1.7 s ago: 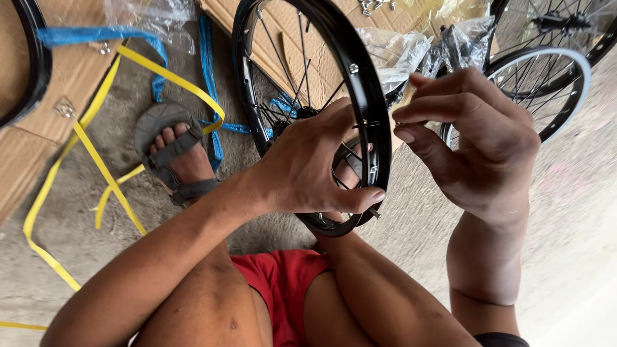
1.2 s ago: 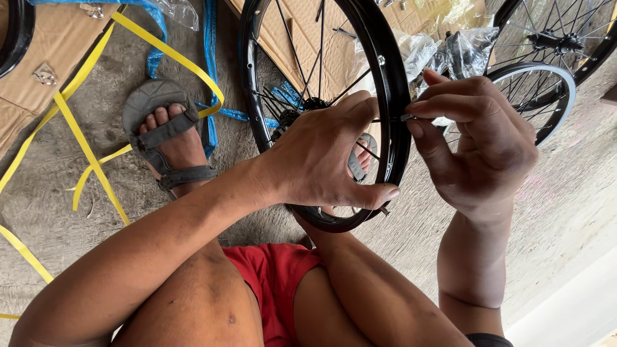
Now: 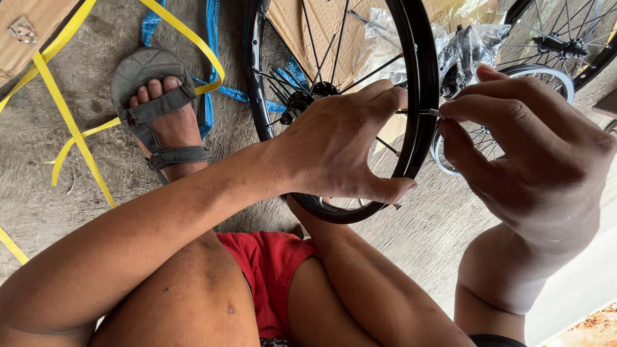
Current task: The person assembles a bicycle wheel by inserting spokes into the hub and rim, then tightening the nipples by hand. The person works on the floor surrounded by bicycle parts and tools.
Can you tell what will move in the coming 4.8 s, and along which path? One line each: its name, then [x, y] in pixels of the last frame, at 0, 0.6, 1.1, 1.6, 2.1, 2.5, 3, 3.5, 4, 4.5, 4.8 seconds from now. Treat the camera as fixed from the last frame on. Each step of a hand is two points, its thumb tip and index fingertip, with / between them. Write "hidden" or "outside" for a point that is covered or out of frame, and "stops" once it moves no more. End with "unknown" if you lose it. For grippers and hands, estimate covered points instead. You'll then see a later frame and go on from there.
small black spoked bicycle wheel: [337, 93] [338, 99] [339, 99] [340, 99] [342, 100] [343, 100] stops
silver spoke nipple: [434, 113] [439, 114] [440, 115] [440, 115] [437, 115] [439, 117] [441, 115] stops
left hand: [412, 190]/[400, 105] [412, 192]/[405, 104] [412, 191]/[402, 108] [415, 193]/[404, 102] [412, 193]/[404, 107] [411, 193]/[404, 108] [410, 191]/[404, 108] [412, 191]/[407, 107] [414, 191]/[410, 105] stops
right hand: [428, 117]/[445, 113] [433, 119]/[452, 103] [442, 114]/[457, 105] [441, 118]/[454, 106] [441, 112]/[465, 111] [442, 107]/[469, 119] [446, 117]/[463, 112] [450, 104]/[479, 126] [455, 105]/[489, 135] [453, 109]/[482, 131] [445, 117]/[462, 112]

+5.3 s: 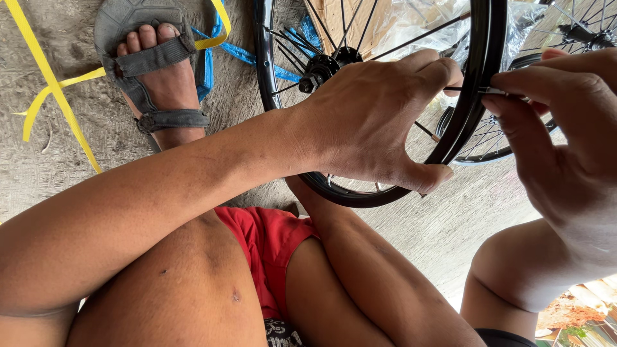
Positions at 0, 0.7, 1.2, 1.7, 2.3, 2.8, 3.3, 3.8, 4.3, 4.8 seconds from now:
small black spoked bicycle wheel: [373, 67] [374, 68] [375, 68] [372, 64] stops
silver spoke nipple: [495, 91] [485, 89] [492, 91] [544, 132] [571, 124] [502, 99] [488, 91] [491, 93] [484, 96] [485, 97]
left hand: [437, 174]/[444, 80] [442, 177]/[447, 76] [442, 176]/[449, 77] [436, 177]/[434, 84] [432, 177]/[436, 85] [435, 179]/[440, 79] [439, 179]/[431, 82] [447, 180]/[431, 82] [440, 178]/[424, 86] [439, 175]/[428, 81]
right hand: [491, 104]/[500, 85] [488, 86]/[519, 114] [500, 88]/[519, 98] [548, 126]/[538, 102] [591, 122]/[557, 115] [511, 102]/[526, 95] [484, 90]/[510, 81] [480, 88]/[508, 81] [481, 85]/[513, 91] [489, 84]/[520, 118]

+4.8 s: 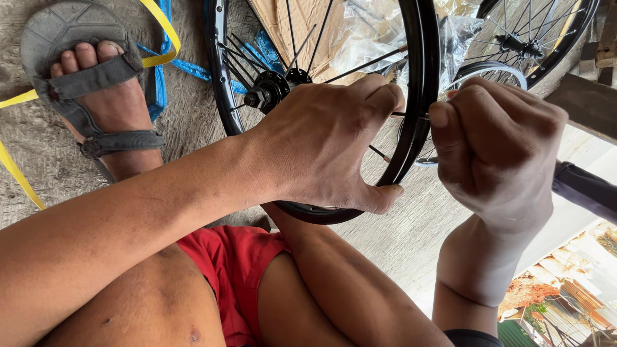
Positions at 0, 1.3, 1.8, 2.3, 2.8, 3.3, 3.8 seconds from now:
small black spoked bicycle wheel: [319, 86] [316, 89] [311, 108] [288, 96] [329, 243] outside [390, 289]
silver spoke nipple: [429, 117] [420, 136] hidden hidden hidden hidden hidden
left hand: [394, 191]/[377, 102] [386, 202]/[357, 129] [385, 221]/[355, 155] [360, 217]/[350, 151] outside/[416, 259] outside outside/[426, 261]
right hand: [431, 105]/[460, 135] [417, 144]/[444, 143] [415, 170]/[426, 196] [391, 179]/[395, 183] [517, 267]/[522, 253] [403, 45]/[398, 30] outside

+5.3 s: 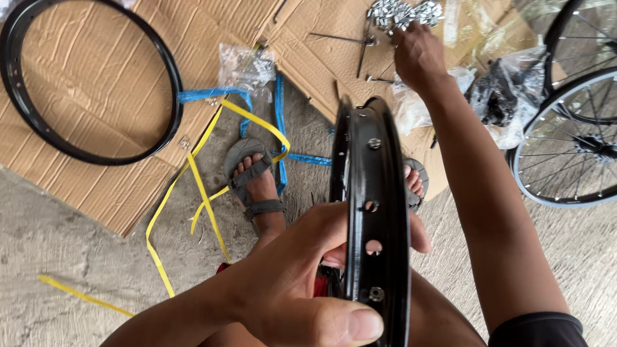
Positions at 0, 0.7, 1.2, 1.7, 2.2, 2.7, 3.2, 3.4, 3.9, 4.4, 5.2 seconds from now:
small black spoked bicycle wheel: [369, 241] [357, 232] [340, 216] [343, 189] [353, 170] [350, 169] [353, 170] [355, 170] stops
silver spoke nipple: hidden hidden hidden hidden [407, 141] [404, 139] [411, 140] [417, 141] [421, 139] [424, 137] [423, 145]
left hand: [359, 322]/[411, 239] [355, 302]/[389, 225] [344, 269]/[370, 207] [377, 227]/[392, 182] [403, 206]/[408, 155] [400, 207]/[402, 161] [405, 210]/[398, 177] [405, 212]/[397, 179] [407, 211]/[399, 177] [407, 211]/[400, 176] [411, 215]/[403, 179]
right hand: [398, 39]/[396, 41] [400, 27]/[407, 32] [406, 34]/[405, 33] [438, 111]/[435, 106] [411, 140]/[415, 134] [407, 143]/[406, 128] [419, 148]/[409, 132] [423, 152]/[421, 131] [418, 145]/[434, 133] [433, 147]/[428, 130] [427, 160]/[426, 135]

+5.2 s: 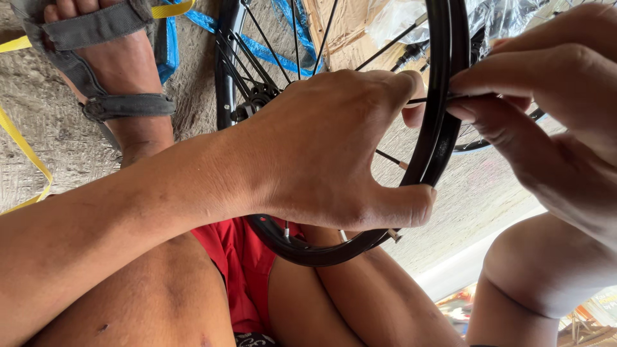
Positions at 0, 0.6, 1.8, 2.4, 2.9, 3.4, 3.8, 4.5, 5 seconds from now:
silver spoke nipple: [455, 96] [454, 95] [450, 99] [447, 107] [449, 110] [449, 104] [448, 104] [428, 105] hidden
left hand: [417, 205]/[398, 133] [411, 206]/[390, 136] [413, 206]/[389, 130] [408, 208]/[387, 135] [410, 211]/[392, 133] [411, 210]/[391, 131] [415, 212]/[397, 124] [395, 202]/[397, 110] [405, 206]/[402, 105]
right hand: [453, 122]/[465, 81] [456, 125]/[469, 87] [444, 127]/[456, 82] [445, 132]/[460, 94] [445, 133]/[453, 93] [440, 129]/[453, 86] [445, 132]/[456, 84] [463, 124]/[493, 68] [433, 131]/[467, 77]

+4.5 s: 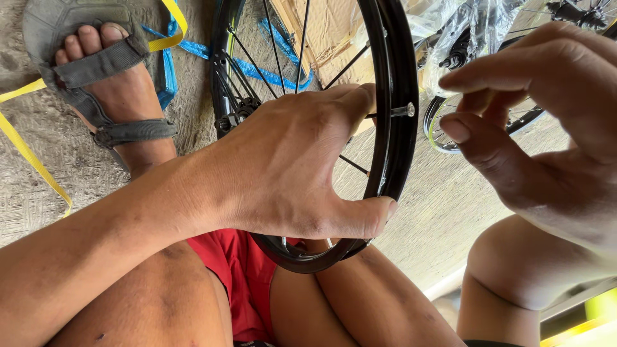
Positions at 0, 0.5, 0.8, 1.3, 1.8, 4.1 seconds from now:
small black spoked bicycle wheel: [313, 114] [311, 105] [314, 95] [320, 95] [327, 100] [315, 104]
left hand: [377, 207]/[378, 117] [389, 211]/[384, 112] [403, 209]/[406, 112] [310, 66]/[303, 51] [267, 78]/[265, 82] outside
right hand: [437, 126]/[457, 71] [409, 136]/[437, 82] [429, 120]/[453, 85] [446, 106]/[456, 79] [447, 105]/[455, 80] [439, 107]/[447, 81]

